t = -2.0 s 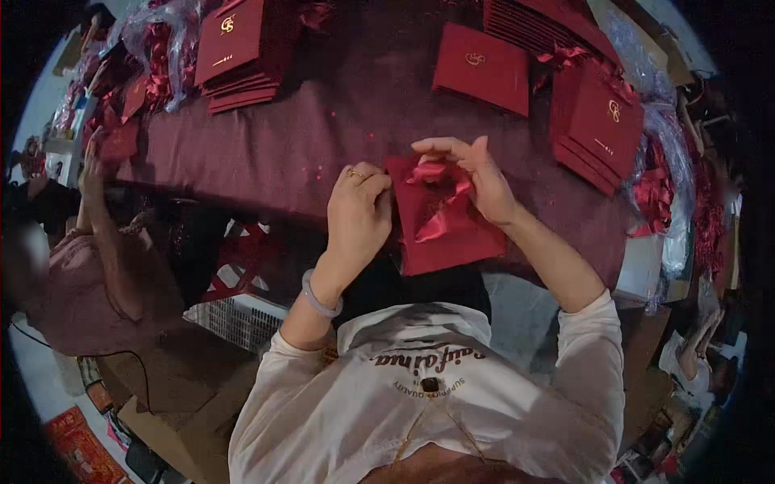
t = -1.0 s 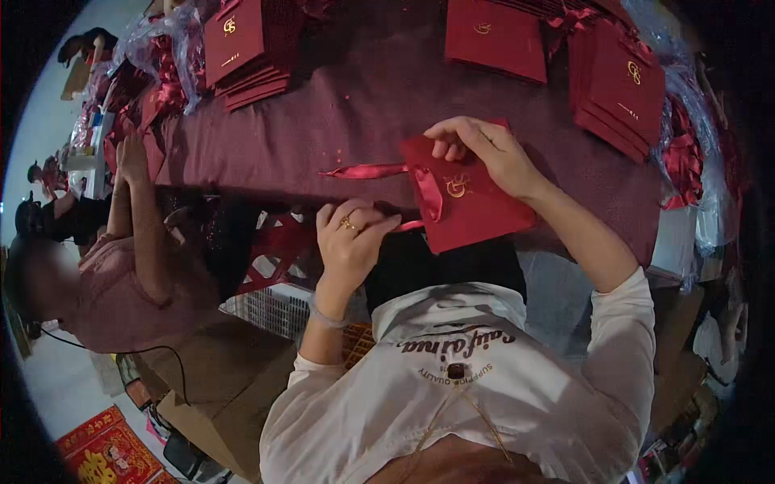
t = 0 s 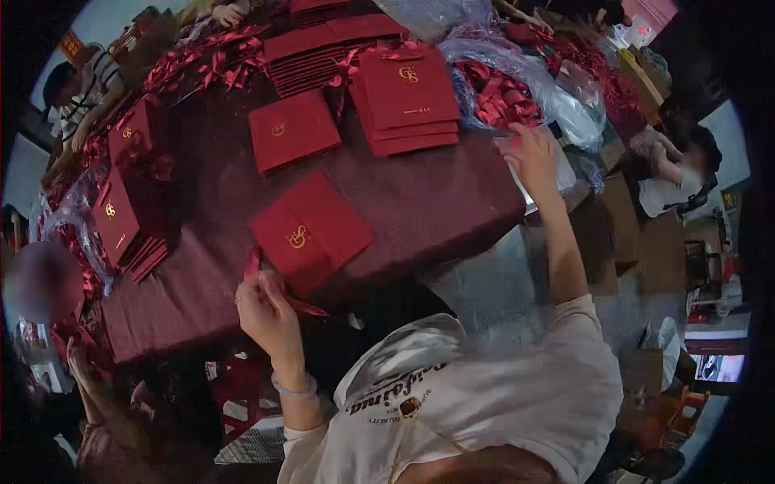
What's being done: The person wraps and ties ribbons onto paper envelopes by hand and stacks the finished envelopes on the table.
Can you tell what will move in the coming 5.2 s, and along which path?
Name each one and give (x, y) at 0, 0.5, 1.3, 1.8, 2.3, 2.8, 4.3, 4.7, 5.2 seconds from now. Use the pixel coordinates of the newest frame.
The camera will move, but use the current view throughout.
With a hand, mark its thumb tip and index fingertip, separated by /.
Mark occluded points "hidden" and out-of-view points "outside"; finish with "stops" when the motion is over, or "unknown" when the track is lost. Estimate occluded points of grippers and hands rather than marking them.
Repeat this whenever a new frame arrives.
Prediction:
red satin ribbon: (260, 271) (253, 275) (234, 272) stops
red satin ribbon: hidden (391, 211) (373, 219) (370, 229) (367, 229) (369, 225) stops
left hand: (265, 278)/(264, 274) (257, 293)/(247, 290) (297, 291)/(268, 267) (299, 290)/(272, 270) (301, 292)/(274, 271) (301, 293)/(272, 272) stops
right hand: (509, 156)/(502, 142) (300, 257)/(285, 253) (296, 265)/(292, 259) (302, 280)/(288, 275) (307, 284)/(290, 280) (292, 278)/(290, 272) (293, 275)/(288, 269) (287, 265)/(284, 257) (289, 276)/(284, 271)

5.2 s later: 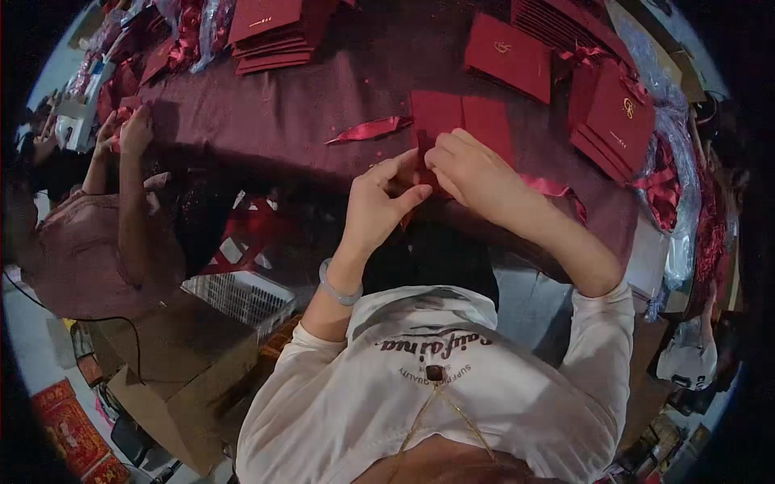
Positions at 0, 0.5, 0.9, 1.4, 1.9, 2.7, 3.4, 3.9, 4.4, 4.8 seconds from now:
red paper envelope bag with gold logo: (461, 143) (455, 145) (458, 146) (460, 148) (464, 150) (464, 151) (471, 150) (481, 162) (476, 160) (474, 160)
red satin ribbon: (541, 186) (537, 187) (536, 190) (537, 185) (541, 179) (447, 169) (467, 170) (507, 144) (486, 156) (458, 174)
left hand: (427, 192)/(416, 153) (422, 194)/(411, 154) (425, 195)/(414, 154) (421, 189)/(413, 153) (410, 176)/(416, 144) (362, 177)/(374, 162) (332, 158)/(330, 150) (442, 158)/(430, 138) (435, 158)/(428, 135) (430, 150)/(425, 134)
right hand: (439, 172)/(436, 164) (431, 166)/(431, 157) (435, 164)/(436, 157) (433, 170)/(438, 159) (447, 171)/(438, 162) (449, 182)/(436, 159) (528, 165)/(539, 144) (576, 123)/(553, 94) (563, 80)/(536, 71) (470, 131)/(459, 114)

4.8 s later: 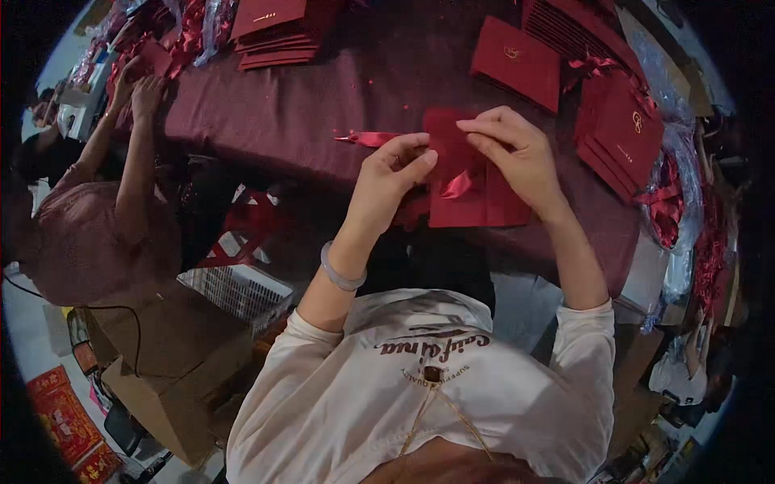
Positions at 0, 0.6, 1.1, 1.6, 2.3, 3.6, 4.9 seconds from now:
red paper envelope bag with gold logo: (477, 169) (474, 169) (473, 171) (477, 175) (479, 181) (476, 181) (642, 136)
red satin ribbon: (460, 183) (455, 187) (460, 185) (464, 184) (462, 173) (438, 173) (659, 113)
left hand: (432, 157)/(428, 139) (433, 157)/(428, 134) (437, 164)/(428, 137) (437, 164)/(427, 139) (416, 158)/(420, 148) (436, 204)/(426, 178) (496, 71)/(478, 41)
right hand: (475, 139)/(464, 121) (455, 141)/(452, 130) (451, 149)/(446, 136) (441, 144)/(444, 135) (477, 120)/(454, 128) (461, 140)/(455, 134) (635, 201)/(643, 188)

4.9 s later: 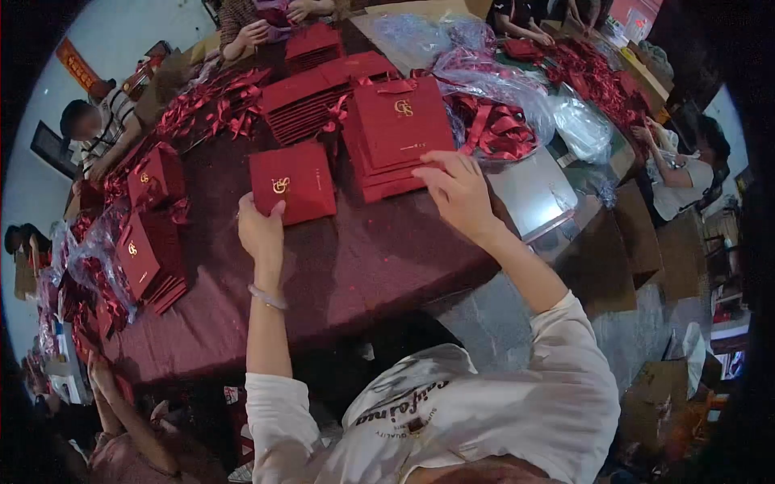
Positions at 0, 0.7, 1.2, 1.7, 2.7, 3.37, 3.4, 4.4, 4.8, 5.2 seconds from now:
red paper envelope bag with gold logo: (293, 184) (316, 271) (315, 273) (317, 271) (302, 269) (309, 273) (308, 271) (317, 282) stops
red satin ribbon: hidden (490, 175) (380, 257) (406, 240) (359, 271) (385, 264) (385, 263) (391, 253) (312, 310) (338, 301)
left hand: (277, 205)/(252, 197) (301, 312)/(279, 292) (304, 311)/(281, 294) (308, 318)/(280, 291) (311, 321)/(279, 297) (307, 322)/(280, 296) (305, 323)/(279, 295) (285, 314)/(286, 304) (257, 349)/(257, 342) (275, 301)/(263, 293)
right hand: (434, 178)/(426, 164) (475, 189)/(466, 170) (317, 245)/(310, 239) (364, 192)/(357, 182) (308, 311)/(301, 307) (303, 310)/(298, 304) (305, 309)/(300, 304) (309, 309)/(303, 302) (310, 306)/(304, 306) (314, 310)/(307, 311)

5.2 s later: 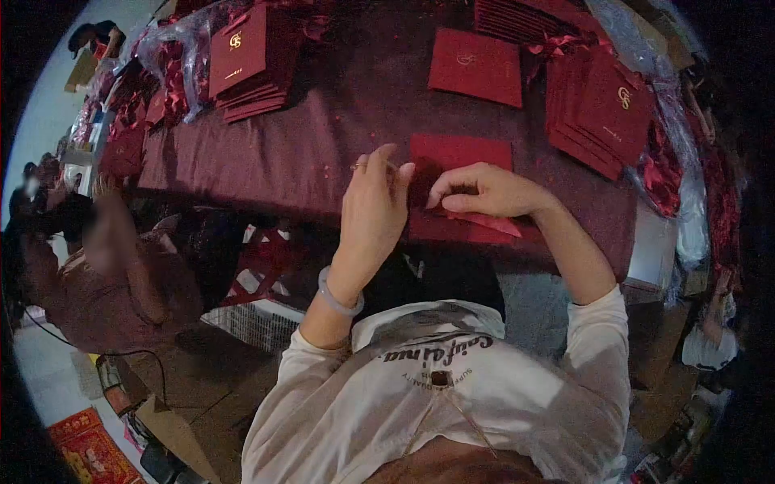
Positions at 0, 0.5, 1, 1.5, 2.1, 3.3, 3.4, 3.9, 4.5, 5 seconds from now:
red paper envelope bag with gold logo: (461, 188) (461, 189) (456, 193) (459, 199) (459, 201) (462, 204) (462, 202) (459, 212) stops
red satin ribbon: (478, 219) (469, 186) (457, 196) (442, 205) (441, 205) (443, 206) (443, 205) (426, 208) (415, 210) (416, 210)
left hand: (405, 175)/(394, 158) (419, 177)/(398, 162) (408, 175)/(407, 157) (418, 188)/(411, 164) (420, 188)/(412, 163) (420, 185)/(412, 162) (420, 186)/(411, 162) (415, 185)/(409, 163) (401, 181)/(401, 163) (392, 175)/(396, 165)
right hand: (448, 212)/(433, 207) (570, 151)/(540, 123) (451, 141)/(441, 126) (433, 163)/(427, 152) (434, 166)/(428, 157) (431, 169)/(439, 161) (429, 169)/(438, 161) (432, 176)/(427, 169) (425, 176)/(422, 170) (428, 169)/(427, 159)

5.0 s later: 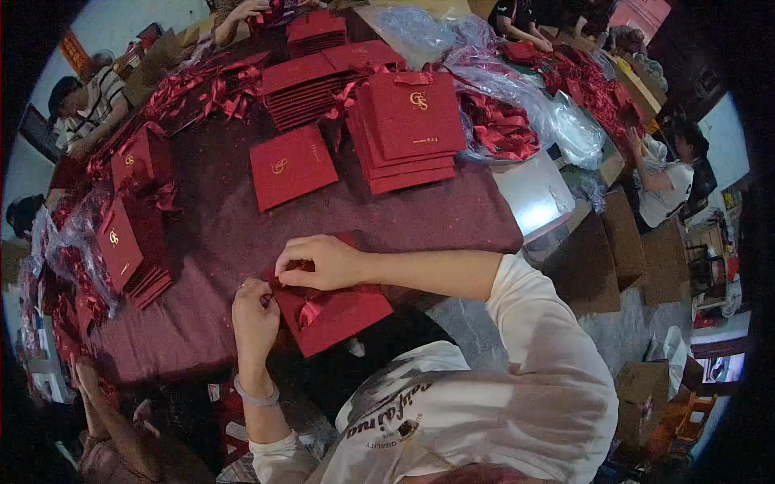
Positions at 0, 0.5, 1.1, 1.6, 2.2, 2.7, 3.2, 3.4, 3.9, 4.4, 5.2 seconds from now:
red paper envelope bag with gold logo: (331, 296) (332, 301) (332, 293) (334, 294) (334, 302) (317, 268) stops
red satin ribbon: (309, 312) (293, 300) (298, 298) (301, 303) (292, 305) (265, 290) stops
red satin ribbon: hidden hidden hidden hidden hidden hidden hidden (496, 141) (513, 141) (373, 311) (378, 279)
left hand: (269, 300)/(267, 290) (208, 318)/(206, 314) (286, 358)/(284, 351) (299, 356)/(295, 352) (305, 345)/(303, 330) (271, 298)/(249, 280) (301, 331)/(271, 318) (307, 337)/(277, 322) (271, 338)/(259, 330) (306, 315)/(280, 303) (301, 314)/(281, 295)
right hand: (286, 283)/(283, 275) (286, 271)/(283, 269) (286, 261)/(284, 262) (286, 262)/(283, 261) (285, 265)/(278, 263) (479, 159)/(482, 150) (493, 134)/(495, 122) (499, 153)/(500, 143) (546, 132)/(542, 111) (321, 291)/(313, 284) (306, 250)/(295, 245)

